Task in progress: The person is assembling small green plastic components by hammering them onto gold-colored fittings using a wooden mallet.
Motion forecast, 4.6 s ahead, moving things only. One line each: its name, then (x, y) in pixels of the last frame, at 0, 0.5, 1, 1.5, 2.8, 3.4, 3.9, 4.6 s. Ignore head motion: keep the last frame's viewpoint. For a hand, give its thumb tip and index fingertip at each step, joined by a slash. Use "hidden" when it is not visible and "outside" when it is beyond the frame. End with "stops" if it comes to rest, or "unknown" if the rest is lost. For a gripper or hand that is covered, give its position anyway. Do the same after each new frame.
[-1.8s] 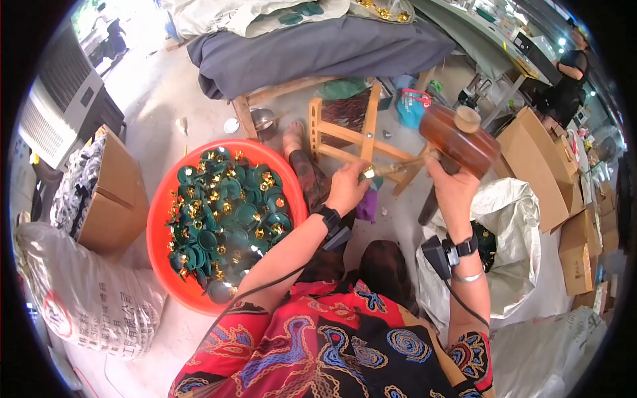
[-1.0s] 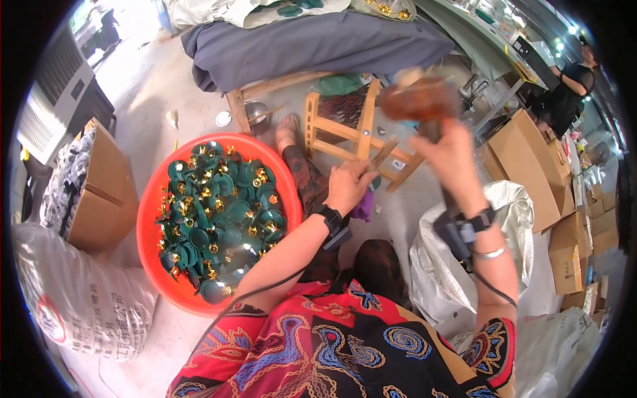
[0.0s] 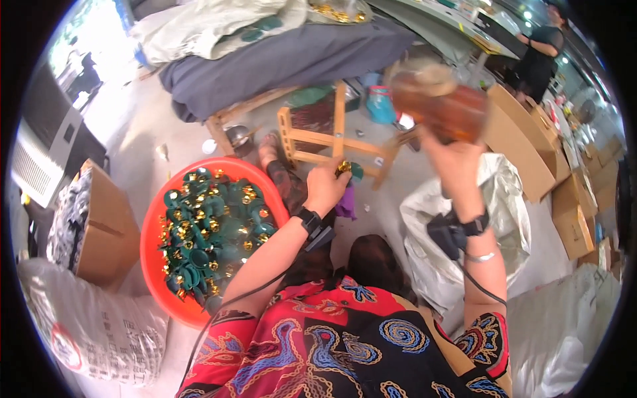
wooden mallet: (439, 105) (533, 179) (453, 164) (442, 135) (382, 90) (386, 99) (527, 182) (551, 214)
wooden punch stick: (400, 139) (455, 170) (388, 184) (379, 163) (341, 159) (354, 145) (460, 191) (478, 199)
green plastic piece with gold fitting: hidden hidden hidden (307, 183) (341, 179) (323, 172) (358, 177) (415, 179)
left hand: (349, 175)/(344, 158) (386, 196)/(386, 174) (252, 252)/(245, 249) (303, 185)/(299, 172) (336, 176)/(333, 174) (319, 175)/(317, 162) (349, 176)/(357, 164) (411, 186)/(410, 166)
right hand: (422, 125)/(433, 109) (492, 176)/(505, 165) (417, 184)/(433, 162) (409, 154)/(419, 140) (385, 114)/(386, 98) (373, 127)/(378, 115) (490, 191)/(502, 180) (516, 210)/(536, 201)

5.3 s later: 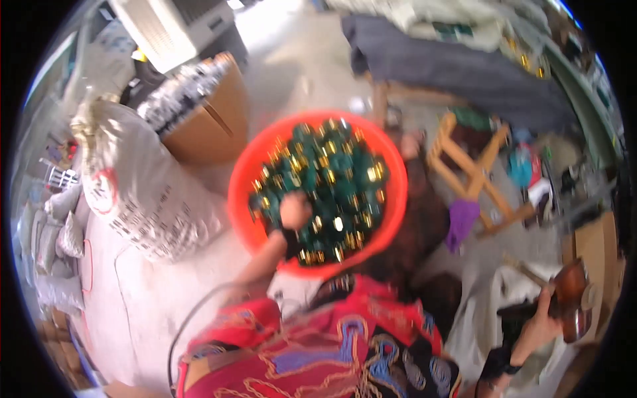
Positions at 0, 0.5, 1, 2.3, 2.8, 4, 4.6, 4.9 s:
wooden mallet: (572, 300) (555, 270) hidden (567, 238) (515, 169) (515, 166) (523, 177) (557, 159)
wooden punch stick: (525, 272) (509, 253) hidden (512, 236) (485, 198) (491, 195) (493, 205) (486, 195)
left hand: (307, 207)/(306, 202) (319, 210)/(316, 209) (353, 210)/(351, 200) (471, 220)/(478, 206) (468, 213)/(477, 196) (479, 215)/(479, 204) (480, 217)/(481, 211) (473, 212)/(474, 202)
right hand: (552, 290)/(570, 287) (532, 270)/(555, 264) (525, 246)/(542, 234) (533, 242)/(546, 232) (501, 188)/(507, 182) (505, 190)/(512, 182) (508, 199)/(515, 188) (537, 191)/(547, 179)

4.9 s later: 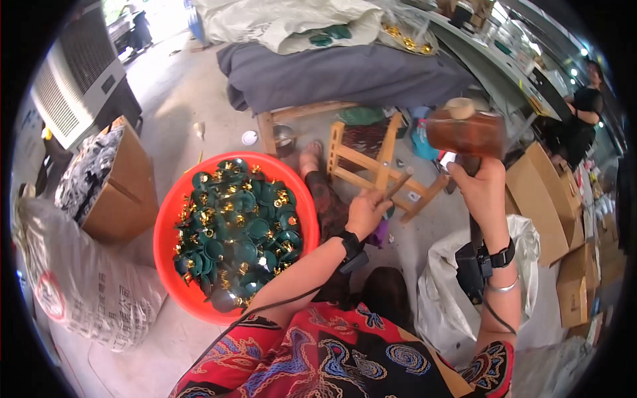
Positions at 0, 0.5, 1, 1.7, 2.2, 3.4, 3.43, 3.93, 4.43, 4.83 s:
wooden mallet: (465, 132) (455, 149) (402, 142) (572, 265) hidden hidden hidden hidden (495, 187) (435, 162)
wooden punch stick: (398, 185) (403, 192) (391, 191) (506, 249) hidden hidden hidden hidden (437, 206) (407, 196)
left hand: (389, 205)/(387, 195) (393, 209)/(389, 203) (389, 208)/(387, 199) (456, 258)/(462, 244) (288, 233)/(284, 228) (288, 231)/(288, 230) (286, 231)/(287, 229) (280, 232)/(277, 231) (389, 210)/(391, 194) (386, 212)/(389, 195)
right hand: (450, 171)/(458, 155) (466, 183)/(476, 173) (405, 176)/(413, 167) (535, 256)/(548, 247) (459, 188)/(469, 165) (441, 224)/(452, 207) (440, 225)/(451, 208) (446, 233)/(458, 216) (462, 202)/(475, 187) (423, 183)/(430, 168)

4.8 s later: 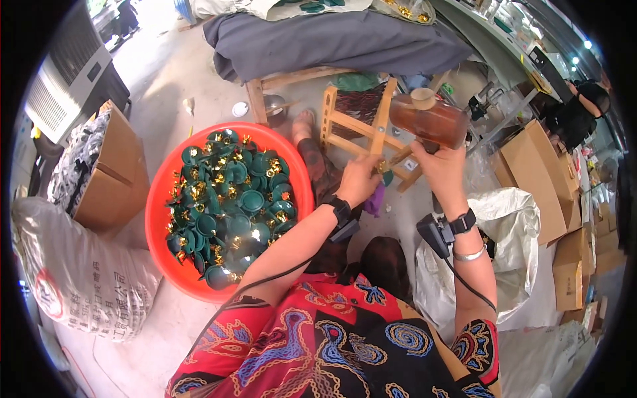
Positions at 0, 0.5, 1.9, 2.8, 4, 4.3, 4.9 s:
wooden mallet: (428, 120) (414, 121) (460, 121) (516, 194) (432, 126) (408, 123) (436, 114)
wooden punch stick: (400, 156) (391, 158) (425, 154) (449, 201) (395, 155) (388, 156) (388, 145)
left hand: (378, 175)/(381, 158) (380, 176)/(381, 157) (374, 171)/(376, 155) (246, 212)/(245, 207) (379, 173)/(382, 147) (380, 172)/(380, 150) (381, 165)/(381, 154)
right hand: (417, 142)/(423, 127) (403, 141)/(409, 129) (447, 146)/(454, 135) (483, 201)/(498, 190) (416, 147)/(426, 130) (403, 144)/(407, 133) (445, 149)/(449, 141)

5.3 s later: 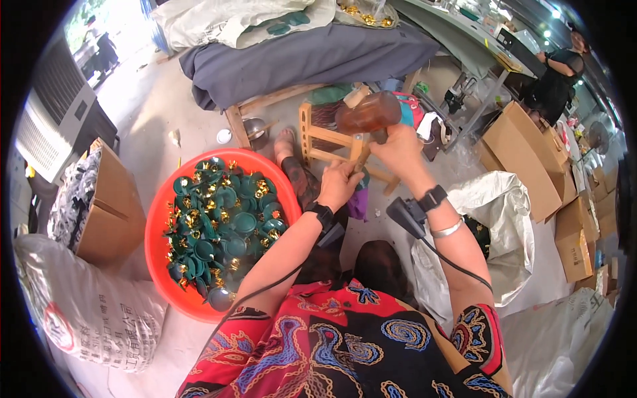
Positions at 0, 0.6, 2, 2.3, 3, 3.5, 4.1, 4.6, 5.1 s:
wooden mallet: (368, 112) (552, 177) (426, 132) (385, 125) (386, 118) (403, 116) (460, 134) (538, 212) hidden
wooden punch stick: (361, 159) (480, 172) (377, 164) (370, 162) (372, 163) (357, 161) (409, 161) (493, 207) (394, 179)
green plastic piece with gold fitting: (362, 179) (463, 215) hidden hidden hidden hidden hidden hidden hidden
left hand: (359, 177)/(360, 166) (450, 204)/(451, 173) (360, 182)/(360, 169) (361, 182)/(360, 166) (367, 179)/(365, 169) (347, 176)/(345, 177) (366, 176)/(366, 163) (454, 220)/(460, 197) (255, 264)/(250, 260)
right hand: (370, 143)/(375, 130) (515, 180)/(540, 164) (403, 152)/(417, 130) (380, 149)/(383, 133) (384, 146)/(395, 142) (402, 140)/(406, 125) (440, 144)/(463, 127) (515, 216)/(528, 217) (429, 163)/(445, 136)

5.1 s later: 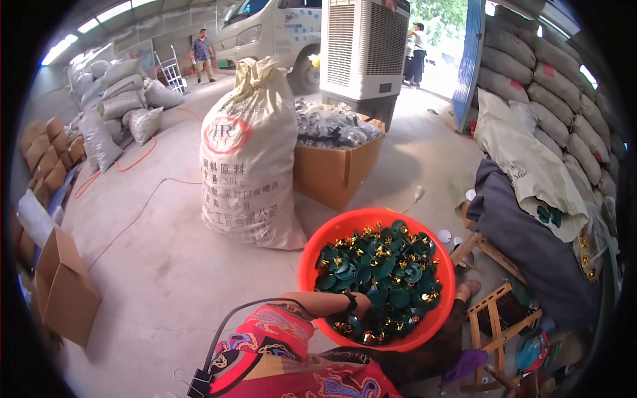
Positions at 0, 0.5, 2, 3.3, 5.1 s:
wooden punch stick: (501, 378) (491, 377) (484, 371) (503, 360) outside
green plastic piece with gold fitting: hidden hidden hidden (478, 364) outside
left hand: (359, 319)/(361, 313) (360, 324)/(361, 320) (361, 330)/(361, 327) (474, 365)/(485, 355) outside
right hand: (522, 386)/(542, 380) (516, 376)/(536, 370) (504, 381)/(513, 384) (517, 363)/(528, 358) unknown

